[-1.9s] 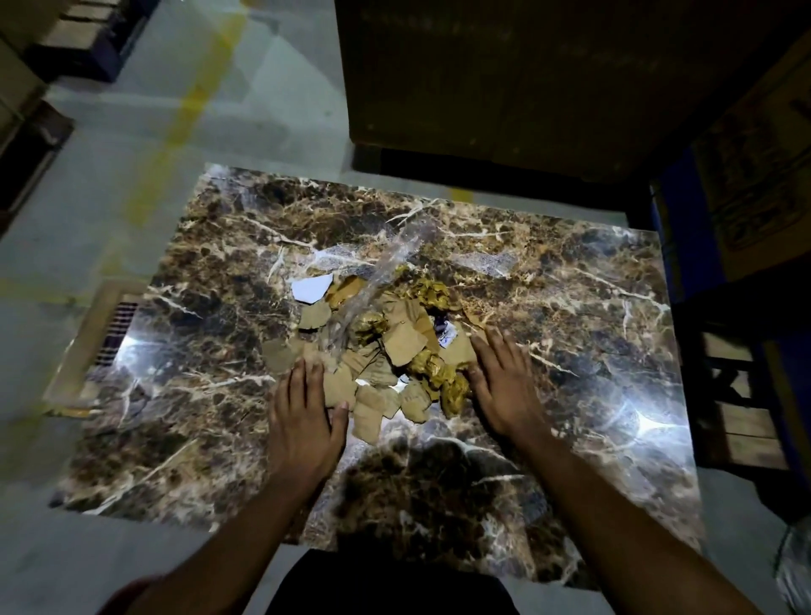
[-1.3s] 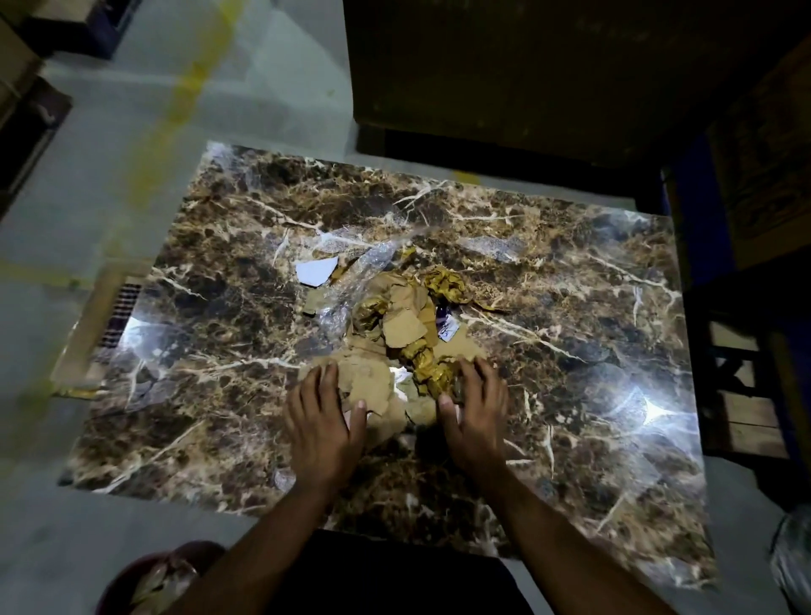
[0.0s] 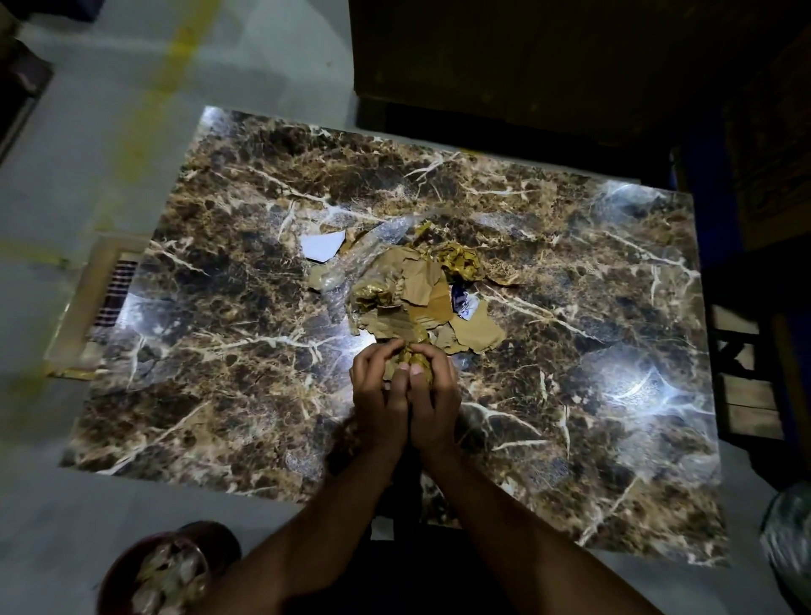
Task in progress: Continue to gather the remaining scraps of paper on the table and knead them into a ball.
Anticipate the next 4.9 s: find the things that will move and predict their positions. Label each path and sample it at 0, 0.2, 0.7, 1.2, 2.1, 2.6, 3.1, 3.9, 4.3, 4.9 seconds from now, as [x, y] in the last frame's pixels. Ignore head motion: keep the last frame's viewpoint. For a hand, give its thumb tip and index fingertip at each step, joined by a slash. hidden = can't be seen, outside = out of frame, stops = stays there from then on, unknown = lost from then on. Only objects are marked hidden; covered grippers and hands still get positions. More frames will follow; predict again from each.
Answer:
bunch of cardboard and yellow tape scraps: [407, 366] [409, 353] [431, 334] [476, 242] [377, 315] outside outside outside [148, 587] [159, 577]
left hand: [398, 359]/[403, 343] [404, 354]/[408, 340] [412, 296]/[426, 314] [463, 234]/[475, 207] [369, 315]/[365, 305] outside outside outside [177, 593]/[149, 598] [182, 585]/[149, 590]
right hand: [419, 359]/[411, 346] [425, 354]/[418, 330] [433, 299]/[429, 327] [482, 239]/[491, 204] [393, 311]/[370, 258] outside outside outside [159, 603]/[144, 586] [173, 588]/[145, 582]

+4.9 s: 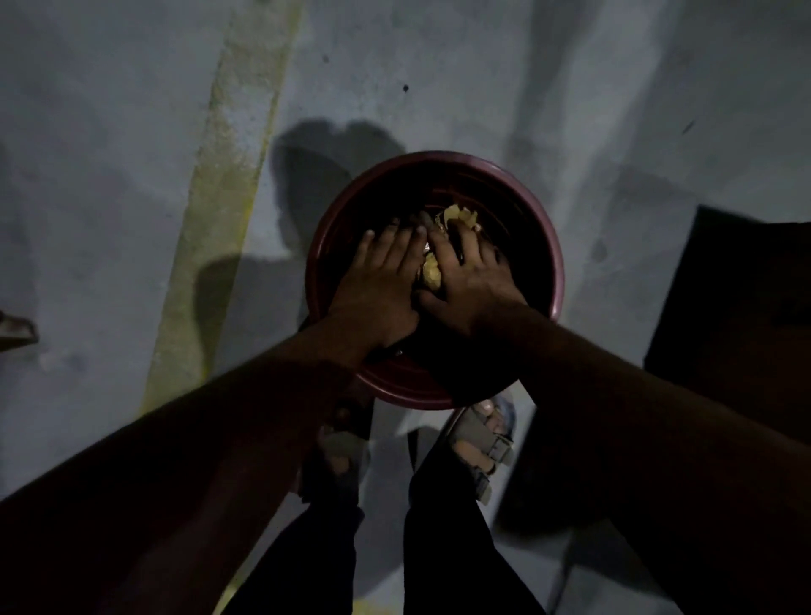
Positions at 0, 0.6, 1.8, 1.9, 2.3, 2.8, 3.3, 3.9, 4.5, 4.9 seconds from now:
left hand: [416, 304]/[416, 231] [413, 306]/[402, 219] unknown
right hand: [417, 289]/[433, 223] [461, 321]/[475, 242] unknown

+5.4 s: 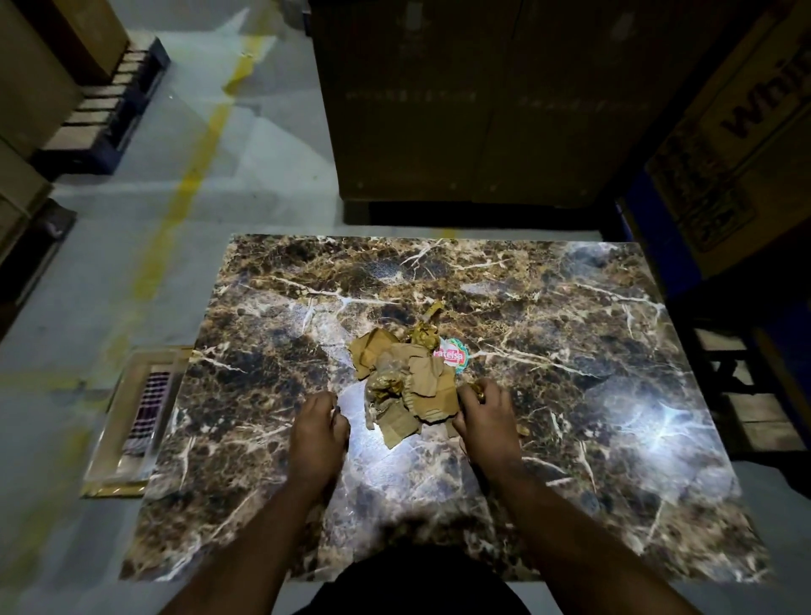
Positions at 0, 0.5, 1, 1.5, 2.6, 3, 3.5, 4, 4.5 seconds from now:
bunch of paper scraps and clear plastic: [405, 385] [437, 403] [431, 391] [449, 393] [455, 336] [456, 341] [499, 323] [526, 338] [429, 404]
left hand: [337, 420]/[334, 420] [352, 375]/[357, 359] [407, 351]/[406, 333] [433, 386]/[435, 365] [433, 319]/[436, 301] [429, 315]/[450, 309] [470, 320]/[480, 308] [504, 314]/[509, 306] [392, 392]/[409, 373]
right hand: [460, 426]/[464, 396] [518, 400]/[514, 391] [453, 374]/[455, 358] [460, 415]/[459, 378] [436, 339]/[444, 310] [447, 335]/[456, 315] [504, 306]/[526, 295] [507, 325]/[514, 316] [412, 382]/[410, 352]

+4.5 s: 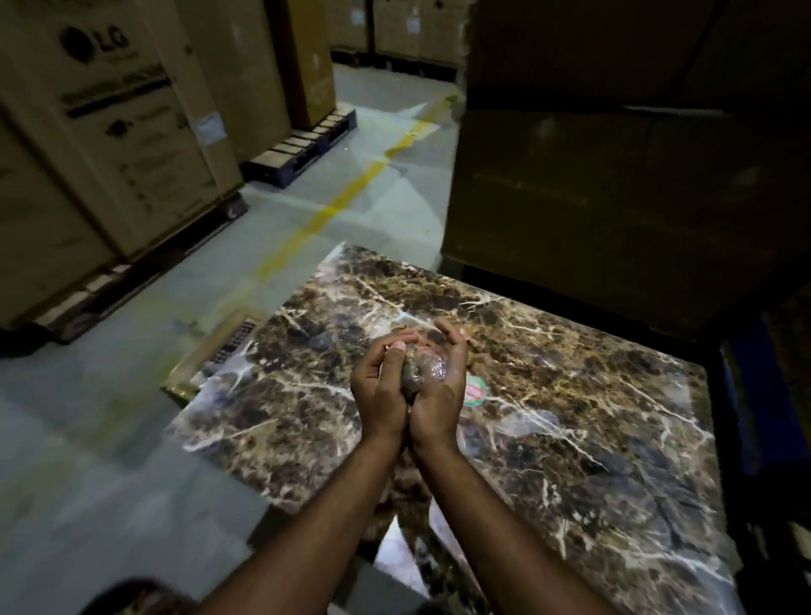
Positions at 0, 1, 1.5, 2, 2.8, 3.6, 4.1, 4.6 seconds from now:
bunch of paper scraps and clear plastic: [422, 368] outside outside outside outside outside stops
left hand: [400, 347]/[417, 339] outside outside outside outside outside outside [354, 489]/[341, 427]
right hand: [417, 347]/[425, 328] outside outside outside outside outside outside [350, 456]/[362, 419]

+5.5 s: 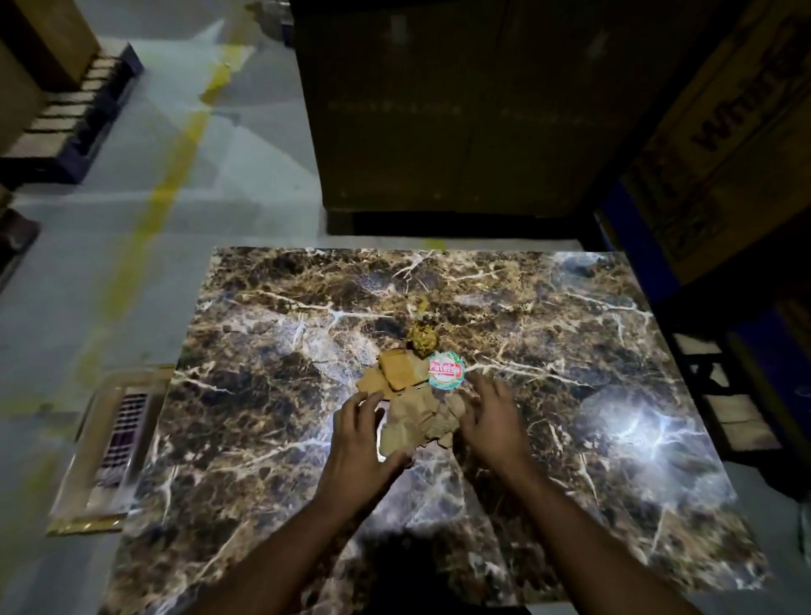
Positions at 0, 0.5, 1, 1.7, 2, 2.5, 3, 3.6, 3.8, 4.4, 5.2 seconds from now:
bunch of brown cardboard scraps: [408, 399] [414, 407] [411, 406] [419, 407] [414, 393] [419, 385] [430, 401] [490, 390] [501, 386] [467, 366] [235, 549]
left hand: [410, 451]/[382, 394] [414, 430]/[390, 364] [420, 427]/[399, 395] [420, 408]/[407, 371] [412, 396]/[407, 381] [420, 384]/[420, 365] [427, 397]/[433, 393] [437, 378]/[425, 355] [431, 378]/[427, 359] [464, 375]/[475, 374] outside
right hand: [470, 415]/[469, 371] [418, 382]/[404, 351] [444, 441]/[429, 390] [438, 412]/[459, 371] [435, 392]/[435, 371] [419, 386]/[417, 364] [421, 401]/[423, 384] [500, 389]/[508, 366] [518, 382]/[528, 357] [505, 368]/[524, 344] outside

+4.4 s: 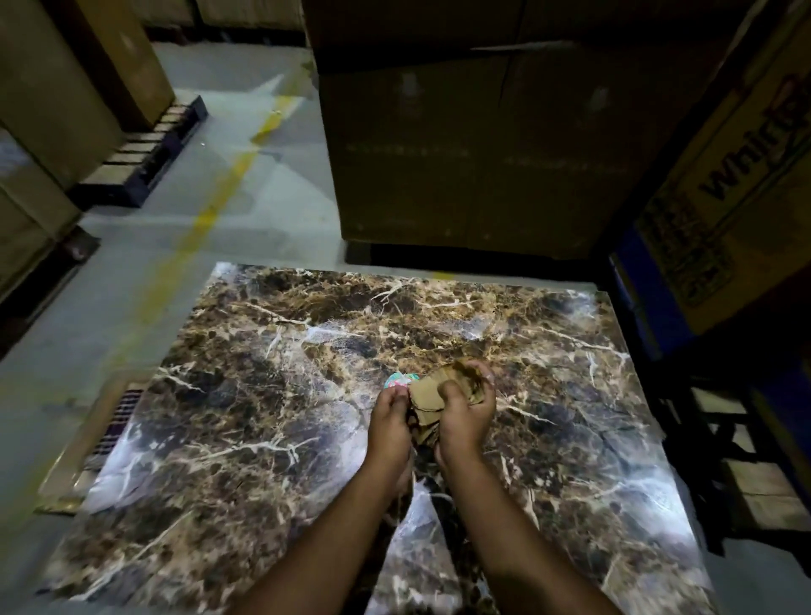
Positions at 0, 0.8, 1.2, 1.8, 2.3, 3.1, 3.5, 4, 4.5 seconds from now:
bunch of brown cardboard scraps: [438, 393] [200, 523] outside outside outside outside outside stops
left hand: [406, 392]/[418, 393] outside outside outside outside outside outside outside outside
right hand: [444, 388]/[465, 367] outside outside outside outside outside outside outside outside

